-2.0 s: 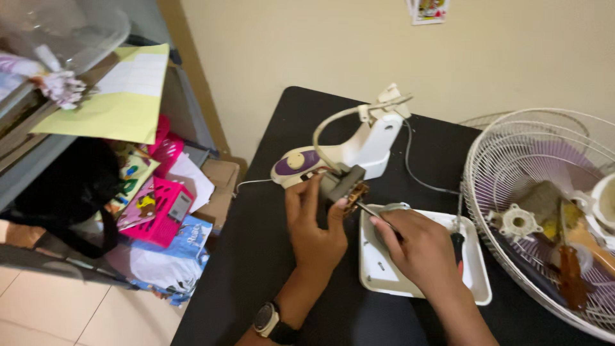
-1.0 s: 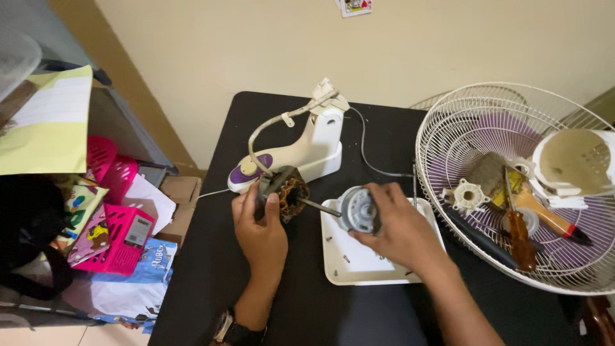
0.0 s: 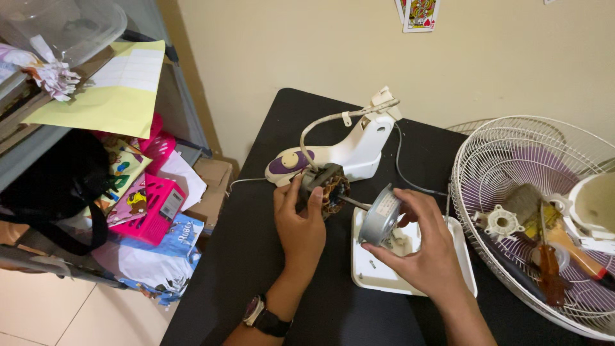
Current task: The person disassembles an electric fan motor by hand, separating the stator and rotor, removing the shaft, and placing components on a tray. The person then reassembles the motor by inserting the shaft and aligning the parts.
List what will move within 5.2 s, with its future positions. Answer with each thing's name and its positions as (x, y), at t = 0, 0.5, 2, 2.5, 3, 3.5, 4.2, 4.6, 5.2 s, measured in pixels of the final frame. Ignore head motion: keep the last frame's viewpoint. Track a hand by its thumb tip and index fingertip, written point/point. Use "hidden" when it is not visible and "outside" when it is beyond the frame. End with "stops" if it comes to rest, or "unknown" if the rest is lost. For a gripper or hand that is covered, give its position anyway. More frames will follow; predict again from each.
fan motor stator with shaft: (325, 189) (328, 190) (334, 191) (335, 191) (336, 193) (339, 195) (353, 191) stops
round silver motor end cover: (381, 216) (382, 214) (374, 214) (372, 214) (369, 213) (363, 210) stops
left hand: (319, 189)/(303, 174) (322, 189)/(305, 175) (326, 191)/(312, 175) (328, 191)/(313, 175) (332, 193)/(318, 176) (335, 195)/(325, 176) (339, 196)/(331, 179) (335, 194)/(334, 176) (334, 193)/(337, 174)
right hand: (366, 247)/(395, 189) (367, 245)/(395, 185) (358, 250)/(390, 186) (357, 246)/(389, 186) (352, 243)/(387, 186) (348, 246)/(384, 183) (347, 242)/(378, 180) stops

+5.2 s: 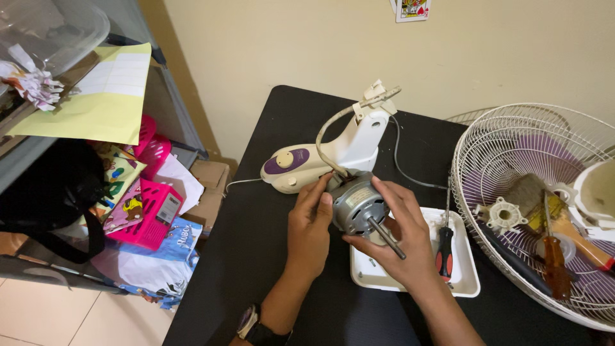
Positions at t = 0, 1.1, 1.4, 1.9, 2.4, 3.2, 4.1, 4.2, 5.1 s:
fan motor stator with shaft: (350, 192) (351, 188) (351, 187) (356, 188) (366, 201) (362, 206) (366, 198) (360, 194) (313, 232)
round silver motor end cover: (361, 209) (359, 201) (352, 200) (359, 203) (367, 223) (364, 233) (366, 219) (362, 212) hidden
left hand: (328, 193)/(331, 173) (330, 195)/(326, 174) (317, 190)/(331, 175) (327, 194)/(331, 176) (358, 241)/(341, 176) (338, 240)/(338, 181) (354, 236)/(336, 180) (353, 226)/(335, 177) (309, 213)/(302, 206)
right hand: (346, 242)/(371, 177) (354, 236)/(377, 174) (387, 198)/(372, 179) (377, 202)/(372, 175) (381, 239)/(390, 173) (382, 246)/(385, 188) (379, 239)/(388, 178) (376, 228)/(383, 175) (325, 217)/(317, 218)

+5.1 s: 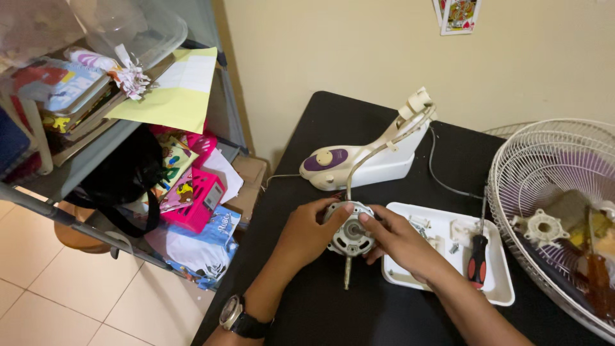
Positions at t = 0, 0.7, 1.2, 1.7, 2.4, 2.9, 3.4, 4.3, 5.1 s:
fan motor stator with shaft: (350, 228) (357, 227) stops
left hand: (350, 208)/(340, 204) (356, 213)/(347, 199) (365, 215)/(353, 197) (366, 210)/(351, 195) (366, 212)/(353, 195) (362, 212)/(350, 193) (356, 209)/(351, 198) stops
right hand: (363, 215)/(353, 216) (365, 222)/(369, 208) (411, 227)/(407, 209) (423, 250)/(426, 242) (427, 237)/(427, 229) (380, 204)/(379, 196) (367, 203)/(365, 197) (367, 208)/(363, 198) (368, 208)/(365, 202)

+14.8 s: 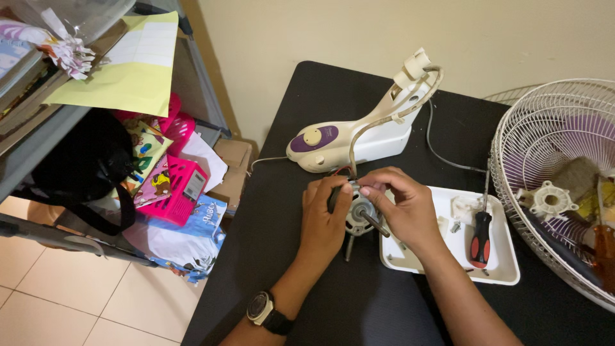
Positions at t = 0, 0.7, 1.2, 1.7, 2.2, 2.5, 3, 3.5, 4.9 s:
left hand: (349, 190)/(347, 181) (348, 190)/(345, 184) (350, 191)/(347, 183) (348, 193)/(346, 186) (349, 193)/(346, 187) (349, 192)/(346, 187) (349, 193)/(347, 187) (348, 195)/(344, 188) (331, 186)/(334, 184)
right hand: (362, 192)/(359, 184) (361, 196)/(359, 184) (363, 195)/(363, 181) (362, 194)/(357, 185) (364, 193)/(358, 185) (364, 196)/(359, 185) (372, 189)/(368, 184) (397, 213)/(395, 206) (356, 234)/(379, 177)

